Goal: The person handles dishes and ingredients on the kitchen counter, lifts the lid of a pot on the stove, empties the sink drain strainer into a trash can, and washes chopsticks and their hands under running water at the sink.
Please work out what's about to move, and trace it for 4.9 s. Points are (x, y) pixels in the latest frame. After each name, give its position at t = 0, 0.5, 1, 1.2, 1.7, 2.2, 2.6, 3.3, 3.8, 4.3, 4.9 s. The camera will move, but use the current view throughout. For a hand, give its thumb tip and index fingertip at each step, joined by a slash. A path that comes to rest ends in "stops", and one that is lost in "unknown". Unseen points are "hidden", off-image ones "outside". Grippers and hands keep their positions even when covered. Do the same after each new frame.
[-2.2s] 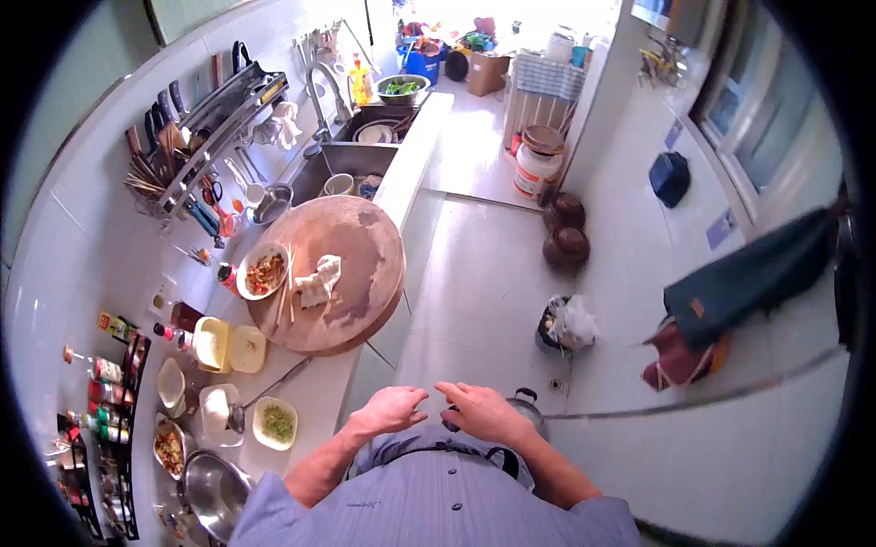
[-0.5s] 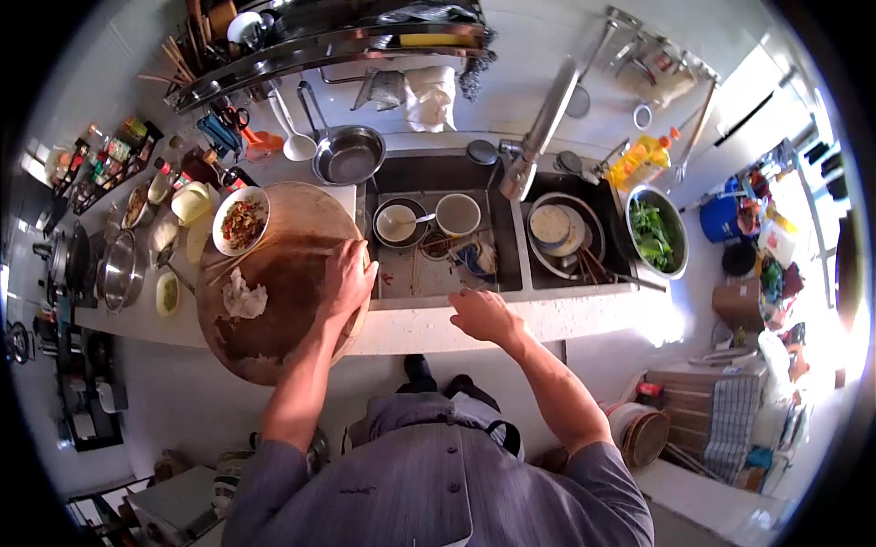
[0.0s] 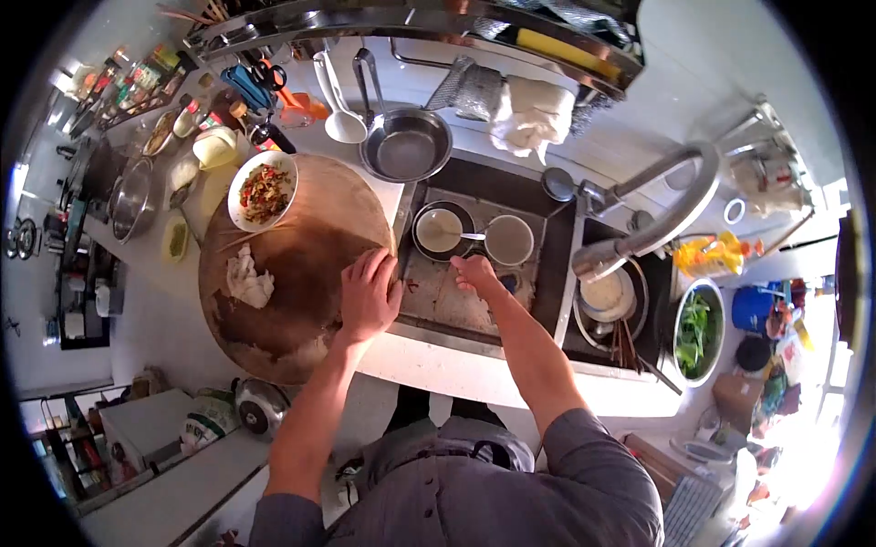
steel bowl: (443, 230) (443, 231) (460, 240) (471, 236) (465, 227) (452, 200) (401, 142) stops
small white bowl: (439, 230) (445, 241) (464, 250) (476, 250) (470, 243) (461, 209) (412, 144) (390, 141) stops
small metal spoon: (465, 235) (473, 247) (491, 258) (511, 266) (518, 245) (526, 220) hidden hidden (395, 102) stops
large white printed bowl: (509, 239) (509, 239) (509, 239) (509, 239) (509, 239) (509, 239) (509, 239) (503, 241) (504, 240) (459, 201) (340, 201)
right hand: (447, 268)/(454, 273) (452, 248)/(452, 250) (485, 253)/(489, 246) (503, 255)/(510, 228) (497, 247)/(507, 218) (484, 211)/(486, 200) (430, 150)/(429, 159) (495, 207)/(504, 203) (506, 256)/(501, 258) (460, 217)/(452, 231) (366, 206)/(375, 219)

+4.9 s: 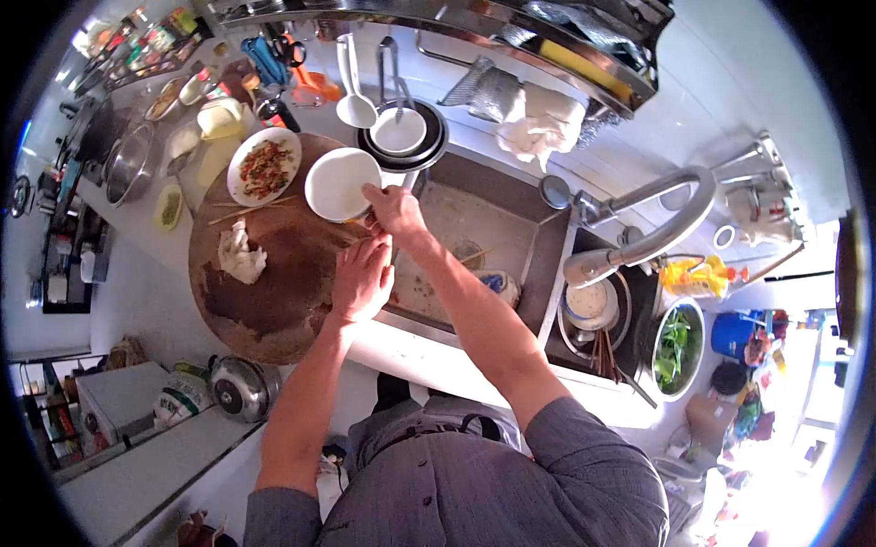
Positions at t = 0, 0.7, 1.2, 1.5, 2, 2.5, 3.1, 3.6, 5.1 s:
left hand: (390, 268)/(390, 246) (395, 277)/(392, 258) (328, 376)/(316, 354) (176, 376)/(163, 361) (131, 365)/(125, 360) (90, 308)/(88, 305) (66, 299)/(68, 298) (60, 293)/(62, 293) (41, 339)/(43, 341)
right hand: (368, 192)/(375, 206) (478, 314)/(490, 288) (366, 309)/(377, 271) (178, 308)/(163, 277) (107, 315)/(101, 300) (91, 273)/(86, 264) (79, 265)/(80, 257) (67, 266)/(68, 261) (45, 324)/(47, 324)

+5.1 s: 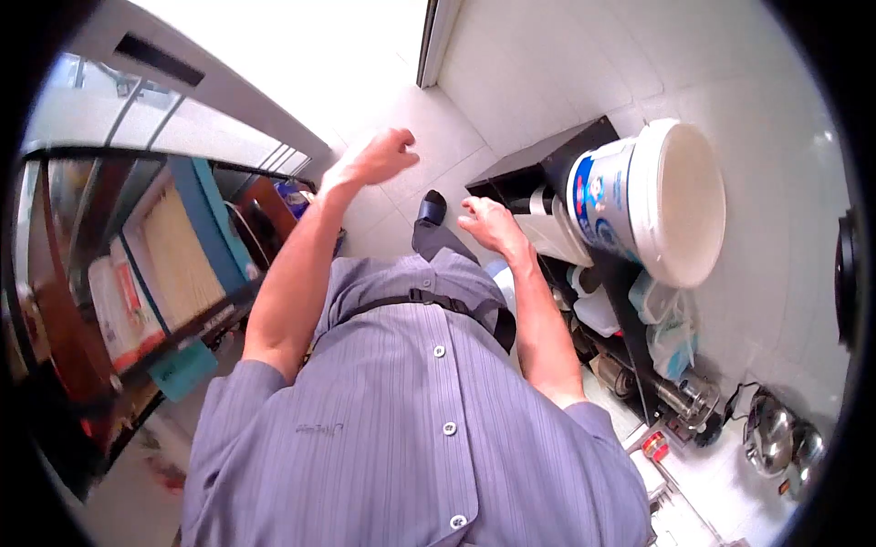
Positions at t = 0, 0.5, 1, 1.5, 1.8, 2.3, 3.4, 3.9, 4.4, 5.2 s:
left hand: (415, 156)/(410, 143) outside unknown
right hand: (461, 217)/(465, 202) (471, 122)/(477, 119) unknown

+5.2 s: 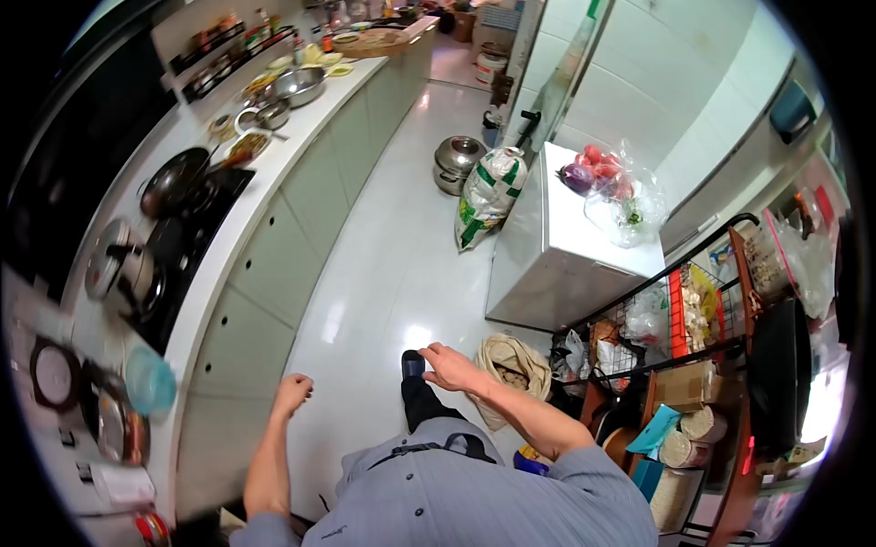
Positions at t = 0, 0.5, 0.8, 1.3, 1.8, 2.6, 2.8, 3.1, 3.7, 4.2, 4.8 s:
left hand: (311, 382)/(313, 386) (343, 246)/(343, 248) (345, 180)/(345, 184) (394, 100)/(394, 103) (396, 61)/(393, 66) (418, 26)/(416, 28) (417, 22)/(414, 24) (409, 18)/(406, 21) (398, 22)/(395, 20) (406, 30)/(408, 34) (399, 35)/(395, 43)
right hand: (426, 375)/(423, 350) (407, 211)/(410, 196) (397, 172)/(404, 167) (406, 111)/(410, 115) (410, 64)/(411, 67) (435, 49)/(435, 52) (438, 41)/(437, 44) (435, 30)/(433, 33) (402, 22)/(399, 23) (392, 45)/(390, 46) (390, 29)/(387, 32)

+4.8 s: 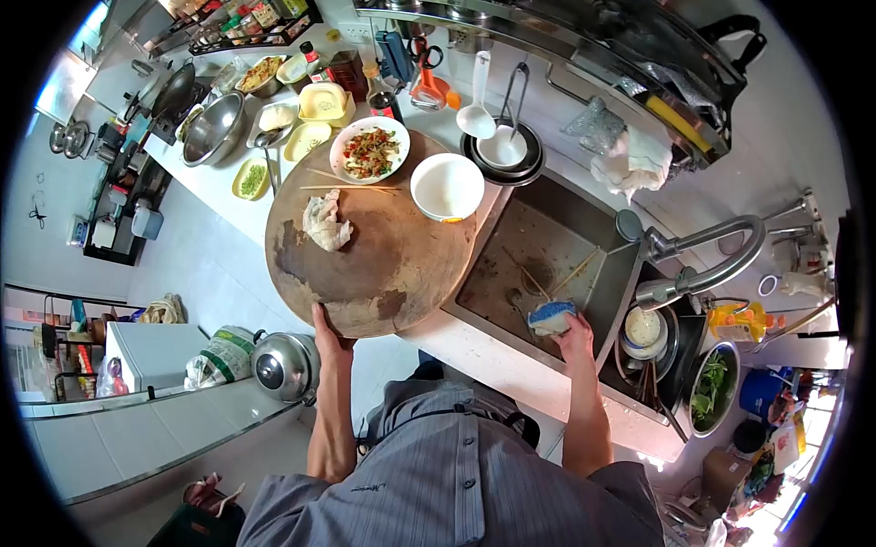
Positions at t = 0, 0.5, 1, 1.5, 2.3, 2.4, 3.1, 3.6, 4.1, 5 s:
blue and white dishcloth: (550, 317) (552, 334) (544, 324) (536, 315) (498, 153) stops
pair of wooden chopsticks: (550, 273) (550, 273) (550, 273) (550, 273) (548, 282) (560, 273) (512, 303) (523, 292) (539, 184) (484, 217)
long metal spoon: (517, 312) (517, 312) (517, 312) hidden hidden hidden hidden hidden (528, 244) hidden
right hand: (567, 313)/(565, 304) (562, 321)/(562, 311) (527, 338)/(531, 332) (533, 300)/(539, 303) (553, 291)/(572, 284) (554, 291)/(567, 286) (525, 312)/(524, 309) (523, 299)/(527, 298) (525, 197)/(525, 209) (484, 234)/(488, 211)

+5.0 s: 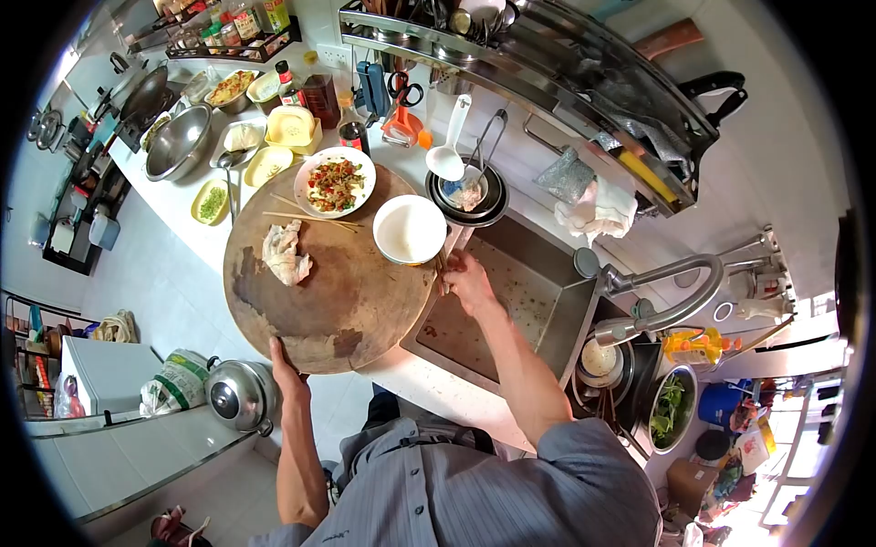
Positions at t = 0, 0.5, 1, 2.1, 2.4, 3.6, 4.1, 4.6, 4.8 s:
long metal spoon: hidden hidden hidden (456, 249) (510, 313) stops
left hand: (272, 339)/(288, 332) (272, 339)/(284, 330) (272, 339)/(285, 332) (277, 351)/(282, 356) (408, 348)/(402, 335) (433, 299)/(434, 295) stops
right hand: (446, 274)/(450, 251) (443, 267)/(439, 260) (444, 255)/(446, 251) (466, 276)/(466, 270) (520, 328)/(522, 327) (509, 332)/(509, 334) stops

